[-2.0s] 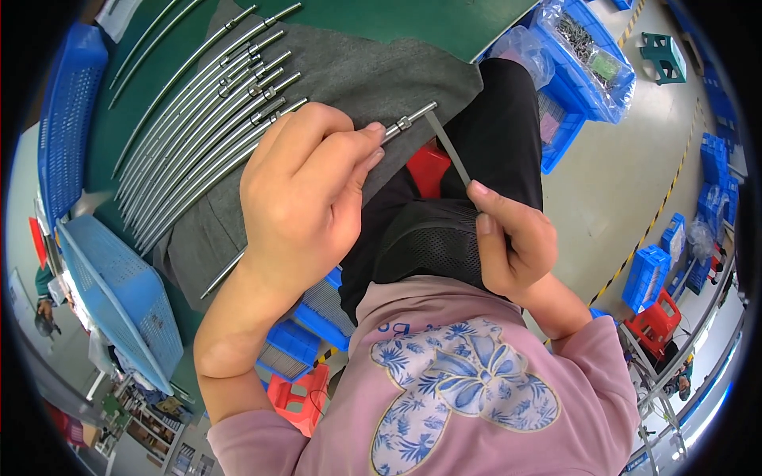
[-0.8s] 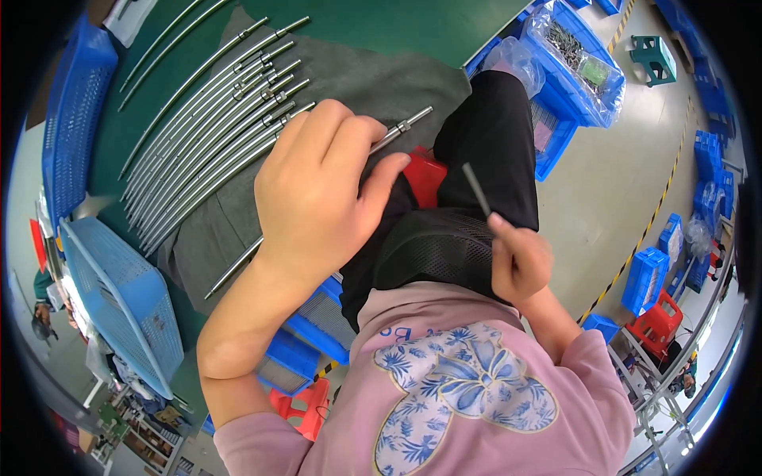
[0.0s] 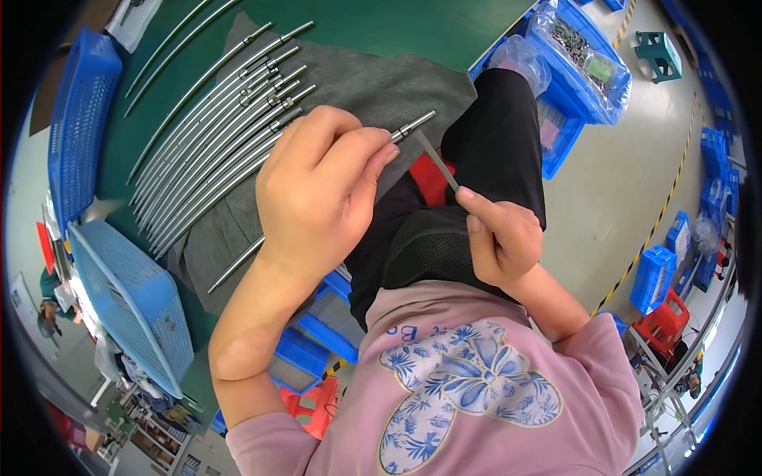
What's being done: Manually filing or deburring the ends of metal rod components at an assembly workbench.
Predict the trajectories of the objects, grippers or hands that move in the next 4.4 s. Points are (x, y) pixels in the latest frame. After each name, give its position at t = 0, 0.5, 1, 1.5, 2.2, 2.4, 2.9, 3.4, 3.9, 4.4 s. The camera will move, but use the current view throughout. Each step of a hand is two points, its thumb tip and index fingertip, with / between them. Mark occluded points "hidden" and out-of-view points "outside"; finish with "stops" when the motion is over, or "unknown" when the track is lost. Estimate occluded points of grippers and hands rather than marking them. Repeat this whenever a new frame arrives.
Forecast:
flat metal hand file: (441, 165) (401, 111) (409, 113) (432, 143) (498, 134) (460, 153) (406, 107) (418, 116) (448, 165) (431, 135)
steel rod with collar: (317, 188) (317, 189) (319, 194) (321, 193) (320, 195) (326, 198) stops
left hand: (384, 152)/(378, 141) (385, 151)/(382, 139) (390, 151)/(384, 147) (388, 150)/(385, 145) (389, 156)/(382, 152) (397, 162)/(394, 154) (395, 167)/(393, 156) stops
right hand: (473, 212)/(460, 189) (450, 186)/(424, 146) (461, 183)/(431, 144) (454, 181)/(434, 158) (493, 190)/(491, 159) (469, 200)/(460, 168) (446, 179)/(418, 142) (460, 183)/(435, 150) (473, 222)/(451, 184) (439, 182)/(421, 163)

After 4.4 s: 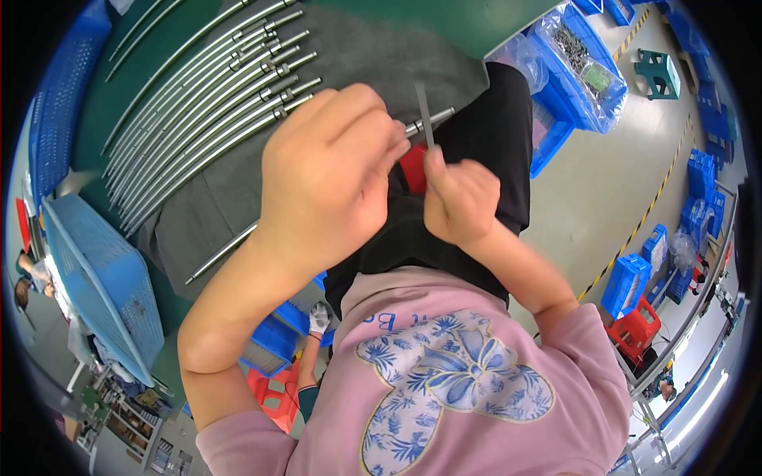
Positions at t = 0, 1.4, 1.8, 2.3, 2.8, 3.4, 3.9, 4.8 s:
flat metal hand file: (426, 121) (408, 89) (434, 147) (395, 75) (421, 109) (413, 102) (423, 151) (446, 153)
right hand: (429, 170)/(415, 149) (446, 180)/(423, 139) (449, 185)/(434, 162) (437, 164)/(412, 121) (470, 188)/(444, 149) (438, 170)/(416, 137) (445, 197)/(429, 171) (471, 215)/(460, 180)

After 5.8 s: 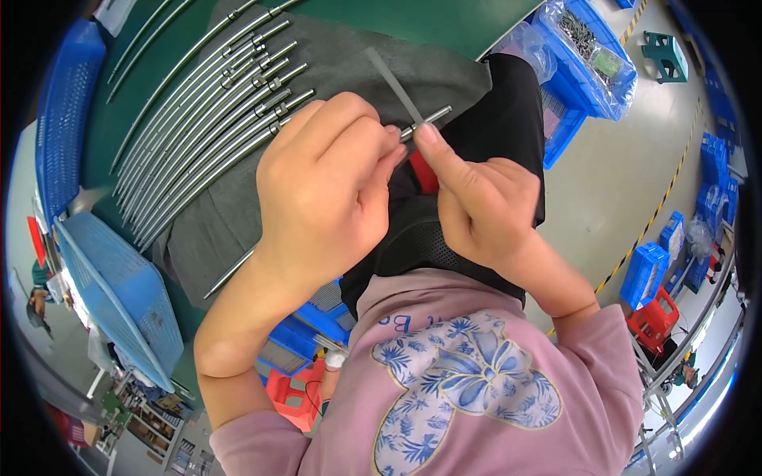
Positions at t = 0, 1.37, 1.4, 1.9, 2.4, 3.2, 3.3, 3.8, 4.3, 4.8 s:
flat metal hand file: (400, 92) (439, 60) (420, 42) (379, 16) (424, 24) (442, 142) (435, 149) (442, 163) (412, 119) (401, 108)
steel rod with collar: hidden (228, 136) (236, 140) (271, 160) (266, 172) (304, 199) (308, 196) (313, 205) stops
left hand: (385, 158)/(384, 152) (86, 327)/(83, 294) (116, 304)/(115, 274) (221, 276)/(229, 283) (307, 123)/(302, 113) (371, 160)/(364, 148) (372, 160)/(373, 148) (378, 161)/(383, 141) (388, 161)/(380, 163) (389, 164)/(374, 169)
right hand: (452, 177)/(421, 130) (449, 156)/(459, 112) (436, 142)/(446, 91) (411, 97)/(397, 52) (457, 100)/(437, 57) (473, 208)/(457, 176) (472, 215)/(454, 183) (472, 225)/(453, 190) (446, 198)/(420, 161) (436, 178)/(406, 151)

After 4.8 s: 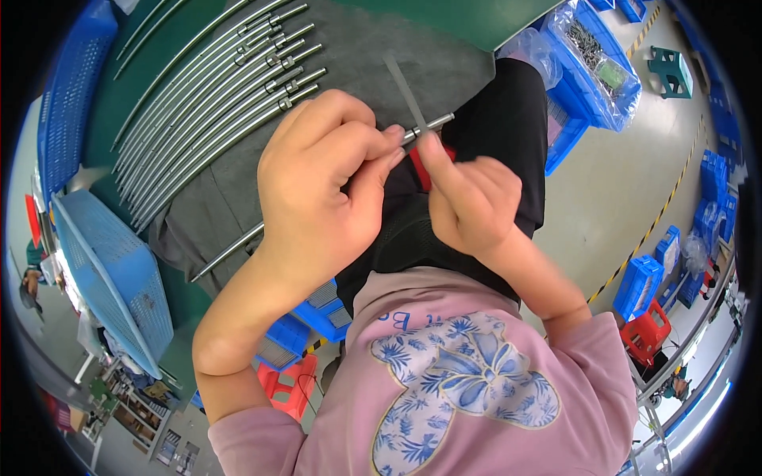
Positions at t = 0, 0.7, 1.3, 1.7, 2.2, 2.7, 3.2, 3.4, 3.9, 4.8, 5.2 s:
flat metal hand file: (410, 100) (423, 129) (412, 108) (430, 130) (432, 141) (412, 115) (395, 86) (407, 103) (431, 145) (430, 170) (497, 85)
right hand: (439, 173)/(413, 141) (452, 197)/(428, 161) (452, 188)/(426, 147) (461, 196)/(436, 151) (447, 186)/(426, 152) (446, 184)/(424, 150) (438, 174)/(415, 143) (445, 173)/(417, 140) (450, 186)/(427, 156) (467, 213)/(449, 186) (465, 149)/(466, 117)

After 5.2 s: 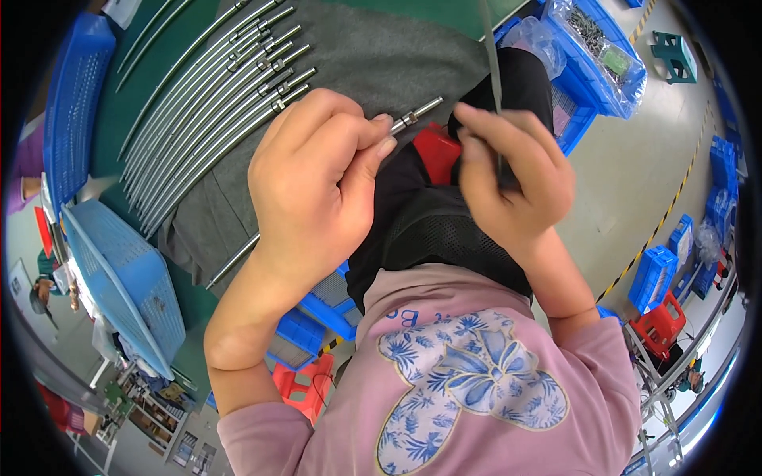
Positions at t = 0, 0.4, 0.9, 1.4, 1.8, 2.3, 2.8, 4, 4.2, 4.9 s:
flat metal hand file: (494, 74) (466, 56) (462, 64) (447, 66) (471, 61) (534, 94) (468, 62) (410, 90) (432, 121) (422, 96)
steel rod with collar: (318, 181) (318, 189) (319, 190) (316, 185) (319, 184) (325, 195) (315, 178) (317, 182) stops
right hand: (466, 142)/(464, 108) (431, 120)/(440, 96) (438, 116)/(443, 94) (431, 117)/(429, 100) (452, 133)/(455, 128) (497, 129)/(506, 111) (488, 116)/(488, 84) (472, 197)/(435, 139) (458, 192)/(428, 140) (461, 177)/(430, 136)

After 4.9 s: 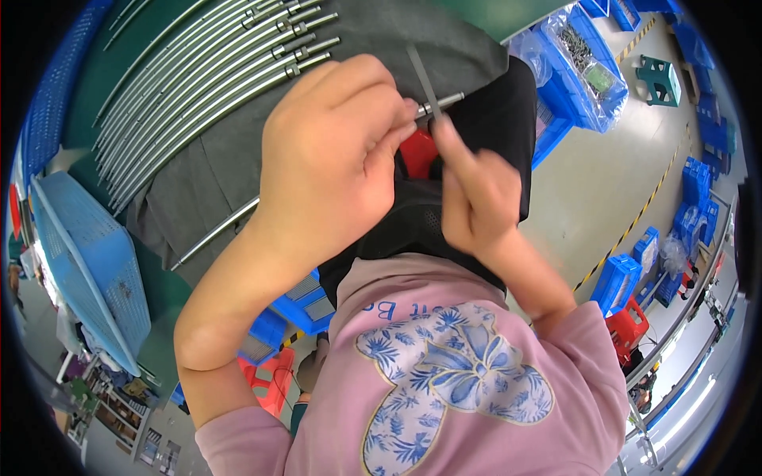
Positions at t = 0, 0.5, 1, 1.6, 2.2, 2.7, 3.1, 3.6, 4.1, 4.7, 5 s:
flat metal hand file: (427, 87) (414, 57) (405, 45) (423, 63) (420, 83) (398, 45) (438, 122) (430, 127) (422, 124) (502, 159) (474, 149)
left hand: (393, 117)/(391, 118) (396, 125)/(393, 119) (393, 127)/(392, 122) (394, 128)/(392, 123) (393, 130)/(391, 126) (391, 127)/(391, 119) (394, 127)/(391, 121) (390, 122)/(387, 116) (385, 125)/(384, 119) (385, 132)/(389, 120) (383, 134)/(398, 112)
right hand: (453, 170)/(434, 126) (445, 166)/(429, 112) (435, 148)/(416, 96) (439, 165)/(421, 120) (443, 176)/(422, 123) (438, 161)/(419, 100) (469, 187)/(445, 142) (445, 186)/(427, 140) (439, 181)/(420, 140) (490, 214)/(502, 169) (479, 214)/(481, 161)

